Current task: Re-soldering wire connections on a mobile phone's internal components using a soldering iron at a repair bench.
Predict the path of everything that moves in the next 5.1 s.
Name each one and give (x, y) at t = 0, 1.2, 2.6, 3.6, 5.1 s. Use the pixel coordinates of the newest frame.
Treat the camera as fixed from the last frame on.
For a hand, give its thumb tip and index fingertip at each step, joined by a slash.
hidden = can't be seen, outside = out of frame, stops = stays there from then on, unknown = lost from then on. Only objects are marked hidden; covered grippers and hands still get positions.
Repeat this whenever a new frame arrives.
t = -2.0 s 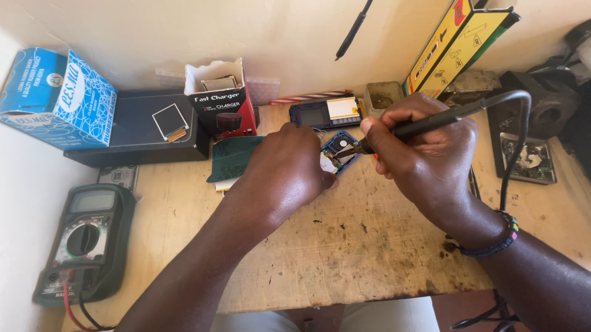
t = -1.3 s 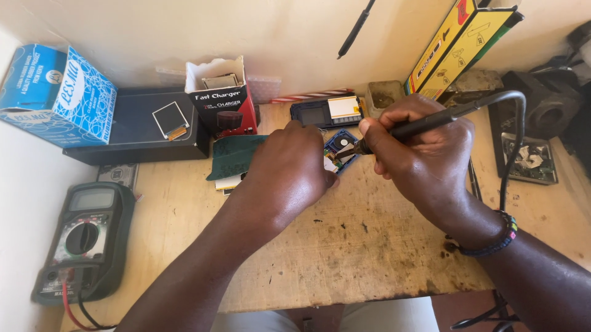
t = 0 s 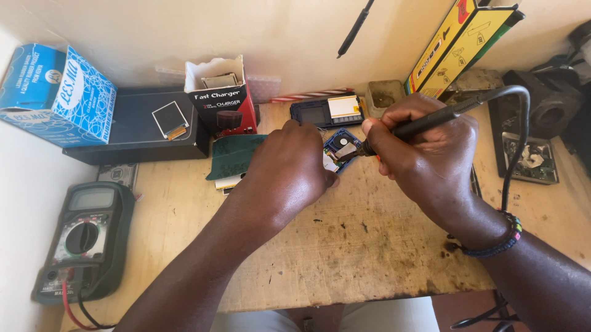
black soldering iron: (422, 124) (476, 87) (525, 107) (503, 119) (488, 128)
small white-backed LCD screen: (330, 162) (347, 121) (350, 103) (354, 108) (349, 108)
left hand: (334, 183)/(309, 152) (359, 124)/(351, 118) (357, 89)/(352, 83) (360, 95)/(354, 81) (353, 97)/(351, 84)
right hand: (368, 118)/(378, 142) (420, 72)/(434, 103) (508, 98)/(535, 92) (469, 96)/(500, 97) (446, 99)/(482, 114)

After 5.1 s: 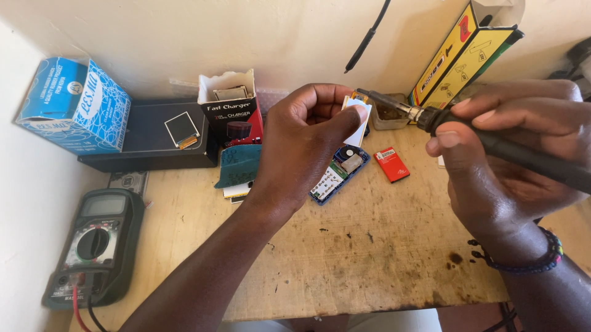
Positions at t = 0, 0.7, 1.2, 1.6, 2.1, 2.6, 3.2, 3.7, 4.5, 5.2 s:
black soldering iron: (489, 143) (483, 144) (521, 48) (475, 73) (476, 78) (450, 92) (442, 98) (439, 99) (449, 91) (448, 89)
small white-backed LCD screen: (356, 122) (356, 121) (342, 113) (333, 118) (338, 124) (339, 128) (339, 127) (339, 128) (315, 117) (319, 126)
left hand: (359, 111)/(358, 99) (361, 111)/(358, 97) (347, 101)/(347, 96) (338, 105)/(335, 106) (341, 114)/(340, 110) (342, 119)/(342, 115) (343, 117)/(343, 112) (341, 119)/(343, 112) (295, 73)/(346, 105) (283, 69)/(360, 130)
right hand: (449, 115)/(483, 130) (430, 117)/(485, 124) (474, 28)/(509, 33) (423, 68)/(443, 74) (429, 67)/(457, 69) (399, 83)/(425, 85) (395, 84)/(419, 88) (395, 85)/(420, 88) (407, 69)/(431, 77) (407, 68)/(429, 78)

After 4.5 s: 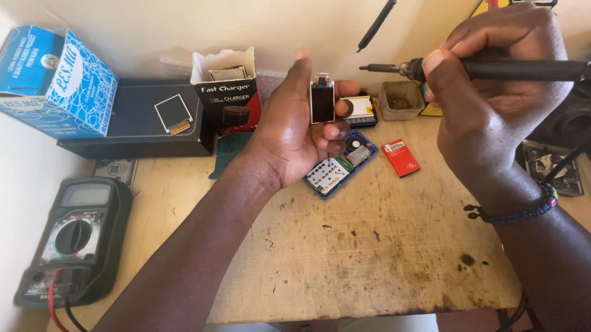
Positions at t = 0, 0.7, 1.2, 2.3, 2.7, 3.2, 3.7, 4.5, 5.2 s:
black soldering iron: (485, 71) (483, 69) (477, 63) (488, 66) (511, 63) (509, 64) (456, 62) (442, 96) (431, 105)
small white-backed LCD screen: (322, 102) (329, 112) hidden hidden (166, 108) stops
white-backed LCD screen with yellow tab: (358, 107) (358, 107) (358, 107) (358, 107) (366, 107) (357, 103) (323, 176) stops
left hand: (301, 51)/(358, 90) (290, 41)/(375, 117) (234, 60)/(231, 97) (271, 140)/(270, 140) (353, 115)/(355, 100) (348, 117)/(347, 98) (301, 180)/(310, 171) (317, 196)/(316, 157) (316, 198)/(314, 157)
right hand: (434, 46)/(464, 55) (434, 45)/(462, 56) (435, 44)/(463, 49) (437, 51)/(452, 58) (452, 52)/(467, 62) (452, 55)/(466, 63) (388, 86)/(410, 82) (385, 113)/(405, 115) (374, 127)/(395, 125)

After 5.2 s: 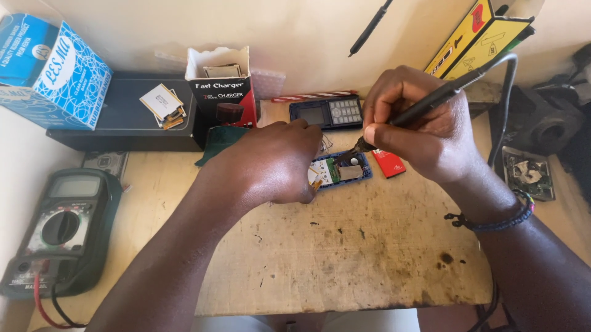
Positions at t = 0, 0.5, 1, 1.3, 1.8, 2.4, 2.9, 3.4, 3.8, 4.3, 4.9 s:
right hand: (364, 129)/(384, 127) (366, 125)/(389, 124) (362, 126)/(385, 125) (365, 129)/(381, 131) (364, 130)/(383, 131) (363, 129)/(384, 130) (362, 131)/(378, 134) (365, 135)/(381, 135) (364, 135)/(380, 137) (362, 136)/(382, 137) (365, 138)/(384, 140)

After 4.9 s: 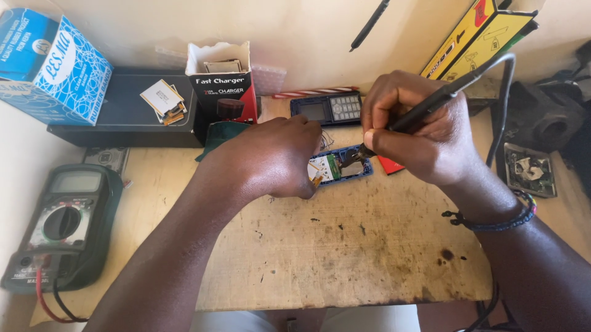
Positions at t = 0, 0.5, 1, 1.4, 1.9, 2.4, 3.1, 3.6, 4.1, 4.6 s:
black soldering iron: (417, 113) (417, 111) (417, 112) (415, 114) (415, 114) (418, 112) (417, 113) (439, 103) (528, 45) (502, 49)
white-backed LCD screen with yellow tab: (313, 173) (313, 173) (312, 174) (312, 174) (312, 173) (312, 174) (312, 174) (312, 173) (324, 165) (315, 171)
green-backed sandpaper piece: (220, 138) (220, 138) (220, 138) (220, 138) (220, 138) (220, 138) (220, 138) (220, 138) (220, 138) (269, 145)
left hand: (307, 190)/(306, 156) (306, 191)/(306, 158) (307, 192)/(306, 157) (306, 193)/(308, 154) (307, 192)/(307, 156) (307, 194)/(308, 155) (307, 192)/(306, 156) (309, 195)/(309, 157) (333, 190)/(304, 162) (262, 123)/(251, 134)
right hand: (366, 133)/(385, 135) (365, 130)/(382, 134) (364, 131)/(381, 133) (364, 136)/(383, 136) (363, 136)/(381, 137) (366, 134)/(382, 136) (366, 136)/(383, 138) (384, 127)/(404, 127) (460, 64)/(486, 59) (439, 51)/(468, 54)

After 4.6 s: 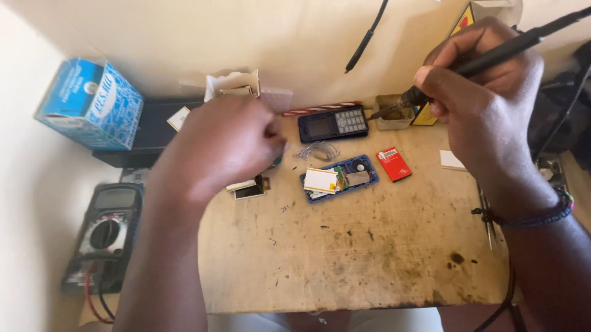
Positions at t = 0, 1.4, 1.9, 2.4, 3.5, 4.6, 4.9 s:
black soldering iron: (471, 67) (445, 75) (445, 75) (443, 79) (447, 74) (440, 81) (446, 81)
green-backed sandpaper piece: (276, 160) (303, 101) (302, 107) (311, 148) (295, 164) hidden hidden
left hand: (268, 141)/(259, 151) (286, 91)/(268, 102) (287, 95)/(263, 105) (271, 155)/(283, 157) (264, 193)/(275, 182) (292, 180)/(300, 184) (323, 198)/(330, 173)
right hand: (417, 71)/(442, 73) (386, 96)/(404, 79) (381, 95)/(401, 80) (382, 88)/(402, 81) (387, 84)/(405, 79) (376, 100)/(395, 92) (387, 99)/(408, 96)

